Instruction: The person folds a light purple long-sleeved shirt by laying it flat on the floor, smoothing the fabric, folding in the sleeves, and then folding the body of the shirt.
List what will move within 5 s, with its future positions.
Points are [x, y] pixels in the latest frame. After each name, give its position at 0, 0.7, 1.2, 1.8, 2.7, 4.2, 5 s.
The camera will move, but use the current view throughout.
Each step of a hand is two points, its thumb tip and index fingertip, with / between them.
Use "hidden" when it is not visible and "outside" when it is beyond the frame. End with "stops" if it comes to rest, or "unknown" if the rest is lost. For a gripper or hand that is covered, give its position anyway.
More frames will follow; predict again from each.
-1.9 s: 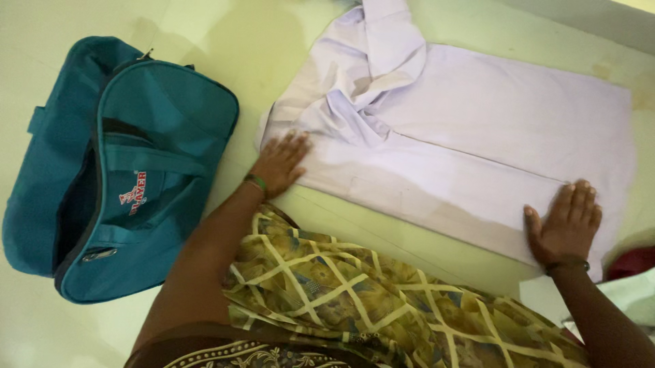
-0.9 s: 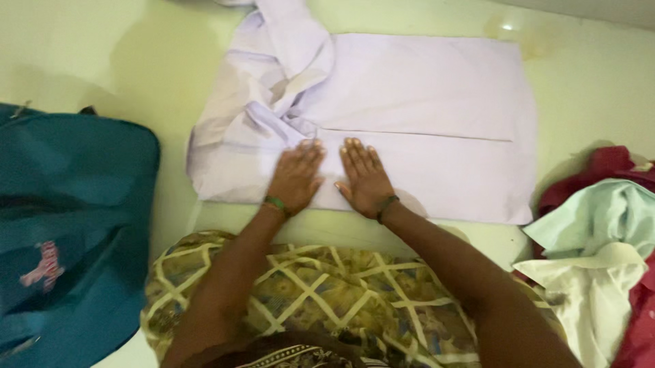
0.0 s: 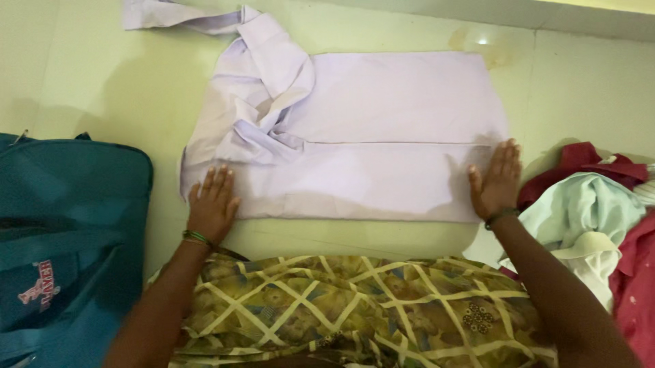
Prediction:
light purple long-sleeved shirt: [346, 138] [346, 138] [346, 138] [346, 138] [346, 138] [346, 138] [325, 131]
left hand: [239, 200]/[233, 172] [268, 197]/[269, 170] [255, 190]/[243, 163] [278, 204]/[283, 177] [310, 196]/[313, 171] [287, 200]/[278, 175] [287, 171]/[291, 162]
right hand: [461, 171]/[490, 143] [456, 178]/[478, 147] [458, 175]/[488, 146] [404, 193]/[418, 153] [341, 198]/[346, 164] [441, 125]/[449, 105] [299, 30]/[298, 27]

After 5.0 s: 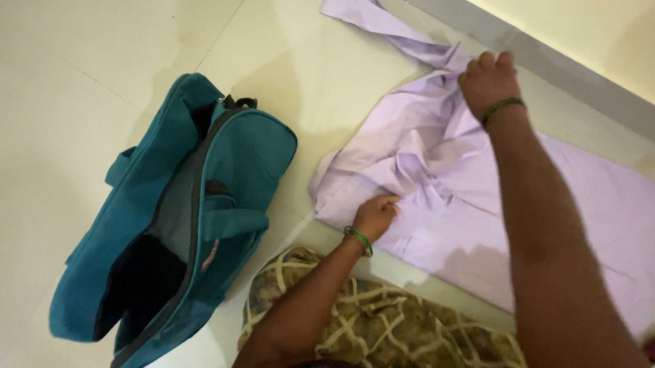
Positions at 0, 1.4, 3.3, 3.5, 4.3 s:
light purple long-sleeved shirt: [476, 199] [499, 247] [490, 237] [502, 240] [503, 240]
left hand: [393, 209]/[396, 201] [360, 192]/[354, 195] [352, 230]/[358, 222] [374, 243]/[380, 232] [393, 222]/[420, 218]
right hand: [475, 88]/[473, 85] outside outside outside outside

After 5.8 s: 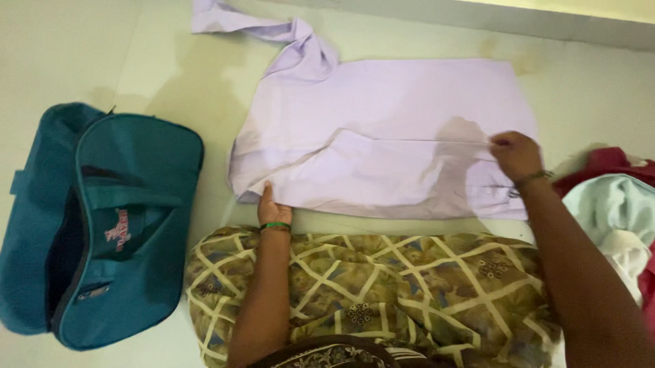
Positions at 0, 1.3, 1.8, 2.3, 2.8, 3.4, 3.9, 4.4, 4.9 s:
light purple long-sleeved shirt: [379, 138] [383, 126] [380, 127] [386, 124] [382, 130] [383, 123] [385, 130] [378, 130] [378, 130]
left hand: [267, 183]/[271, 178] [266, 184]/[255, 182] [267, 182]/[237, 180] [309, 176]/[301, 157] [342, 140]/[327, 128] [330, 129]/[328, 133] [366, 158]/[365, 136] [339, 172]/[339, 146] [316, 173]/[313, 147]
right hand: [492, 148]/[493, 142] [347, 118]/[357, 123] [350, 121]/[357, 125] [386, 145]/[382, 130] [492, 181]/[491, 163] [517, 157]/[519, 154] [476, 159]/[489, 128] [444, 199]/[456, 146] [445, 197]/[457, 144]

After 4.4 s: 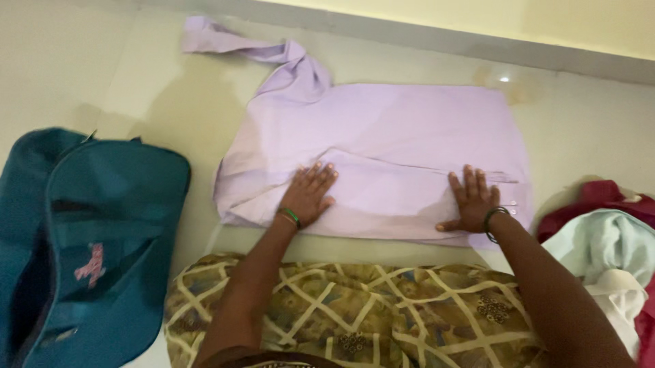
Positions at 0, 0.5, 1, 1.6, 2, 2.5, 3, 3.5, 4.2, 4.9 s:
left hand: [332, 199]/[333, 172] [308, 199]/[306, 172] [247, 197]/[240, 205] [250, 204]/[250, 203] [253, 201]/[246, 197] [270, 201]/[266, 185] [294, 188]/[287, 162] [293, 188]/[279, 164] [322, 193]/[320, 168] [353, 198]/[351, 170]
right hand: [439, 229]/[453, 174] [440, 227]/[454, 173] [439, 225]/[455, 171] [440, 223]/[456, 169] [441, 223]/[456, 169] [440, 223]/[456, 169] [438, 226]/[453, 172] [438, 224]/[452, 171] [435, 225]/[449, 171] [370, 220]/[370, 183]

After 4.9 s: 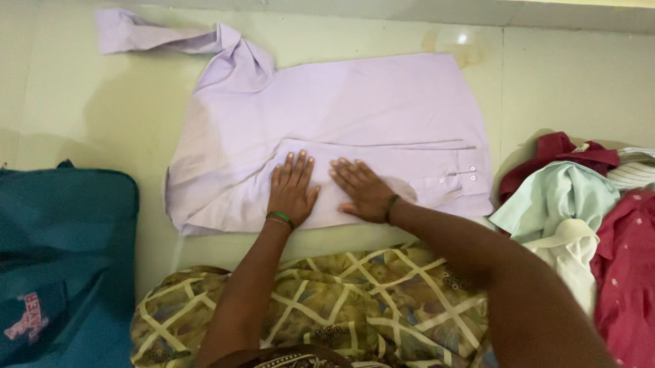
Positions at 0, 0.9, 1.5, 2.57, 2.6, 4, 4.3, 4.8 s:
left hand: [317, 188]/[310, 159] [318, 184]/[310, 155] [296, 193]/[290, 166] [273, 212]/[260, 181] [282, 214]/[270, 182] [332, 221]/[315, 185] [344, 251]/[310, 216] [341, 251]/[308, 213]
right hand: [338, 207]/[333, 169] [430, 183]/[445, 148] [431, 180]/[440, 145] [415, 158]/[426, 128] [408, 157]/[420, 126] [450, 218]/[476, 183] [451, 212]/[471, 184] [455, 231]/[475, 191]

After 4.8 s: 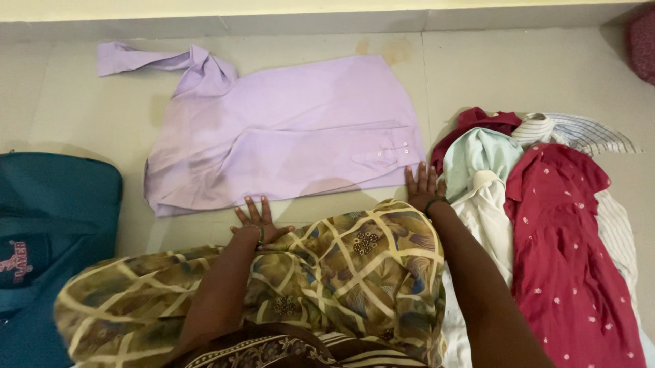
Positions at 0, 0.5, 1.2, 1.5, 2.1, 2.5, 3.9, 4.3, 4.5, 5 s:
left hand: [293, 228]/[265, 197] [292, 233]/[265, 196] [293, 233]/[266, 194] [295, 230]/[269, 191] [280, 247]/[265, 206] [275, 235]/[265, 204] [233, 213]/[238, 205] [213, 145]/[217, 135] [223, 136]/[220, 117] [191, 125]/[175, 103]
right hand: [395, 202]/[409, 166] [397, 218]/[410, 174] [414, 215]/[413, 179] [416, 186]/[419, 156] [344, 166]/[348, 155] [360, 167]/[359, 157] [356, 199]/[366, 195] [269, 131]/[270, 126] [232, 136]/[230, 122] [343, 85]/[357, 68]

